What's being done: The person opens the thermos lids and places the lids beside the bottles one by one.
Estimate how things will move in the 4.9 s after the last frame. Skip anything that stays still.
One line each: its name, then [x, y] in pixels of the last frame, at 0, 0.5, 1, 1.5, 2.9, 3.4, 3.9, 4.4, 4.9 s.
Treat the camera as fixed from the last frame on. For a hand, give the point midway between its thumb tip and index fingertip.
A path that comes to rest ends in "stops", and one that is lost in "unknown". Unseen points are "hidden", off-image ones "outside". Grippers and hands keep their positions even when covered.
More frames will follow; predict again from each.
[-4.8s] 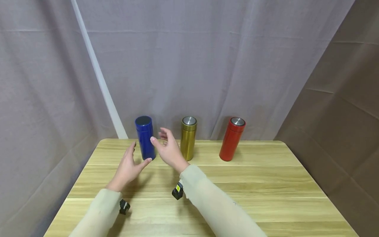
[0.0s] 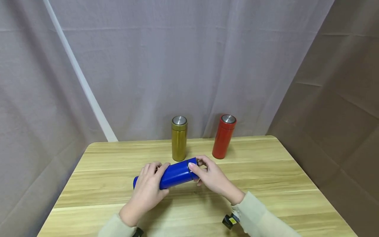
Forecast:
blue thermos lid: [192, 168] [195, 169] [195, 168] [195, 169] [196, 171] [195, 173] [195, 173] [195, 171] [196, 174]
right hand: [197, 163] [200, 164] [200, 164] [199, 167] [201, 167] [199, 171] [200, 172] [201, 169] [200, 168]

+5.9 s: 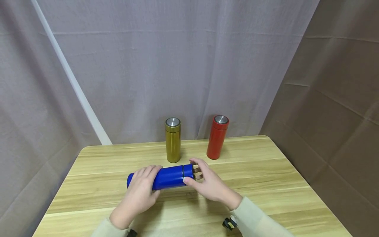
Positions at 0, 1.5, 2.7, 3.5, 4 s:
blue thermos bottle: [156, 179] [154, 179] [154, 181] [153, 180] [148, 164]
left hand: [168, 177] [166, 177] [167, 179] [164, 177] [156, 165]
right hand: [193, 169] [193, 172] [190, 176] [192, 175] [184, 175]

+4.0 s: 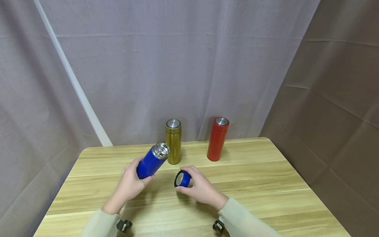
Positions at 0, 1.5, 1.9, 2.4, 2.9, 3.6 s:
blue thermos bottle: [148, 165] [143, 151] stops
blue thermos lid: [183, 180] [158, 186] stops
left hand: [157, 167] [152, 151] [152, 151] [148, 150] [155, 158] [175, 141]
right hand: [184, 177] [163, 185] [163, 185] [173, 172] [195, 150] [186, 127]

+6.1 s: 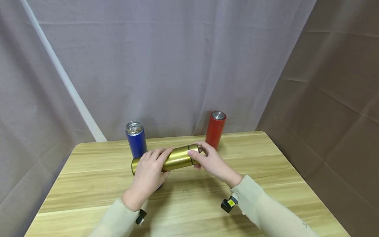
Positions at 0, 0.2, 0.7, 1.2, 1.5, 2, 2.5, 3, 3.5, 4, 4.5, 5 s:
gold thermos bottle: [161, 162] [161, 162] [160, 164] [158, 162] [157, 164] [159, 165] [158, 166] stops
gold thermos lid: [194, 154] [195, 155] [191, 153] [192, 155] [190, 157] [192, 158] [192, 159] stops
left hand: [178, 159] [177, 159] [175, 161] [175, 160] [174, 162] [176, 163] [175, 163] stops
right hand: [195, 149] [196, 150] [192, 151] [196, 152] [195, 155] [197, 152] [197, 155] [195, 156] [197, 151] [197, 156] stops

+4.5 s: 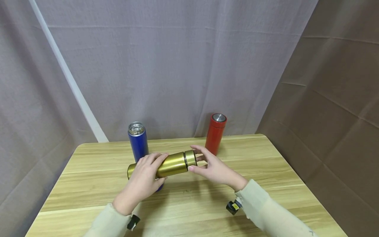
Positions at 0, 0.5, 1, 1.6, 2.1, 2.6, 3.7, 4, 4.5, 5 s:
gold thermos bottle: [157, 167] [158, 168] [157, 169] [157, 170] [158, 170] [157, 171] [156, 171] [155, 169] [159, 162] [166, 153]
gold thermos lid: [191, 160] [192, 163] [192, 162] [192, 163] [192, 164] [193, 166] [191, 165] [198, 161] [199, 163] [192, 173]
left hand: [174, 166] [175, 167] [175, 167] [175, 167] [175, 168] [175, 169] [172, 169] [168, 167] [168, 162] [176, 154]
right hand: [197, 157] [198, 159] [197, 159] [196, 160] [197, 158] [197, 162] [196, 164] [201, 159] [202, 160] [197, 170]

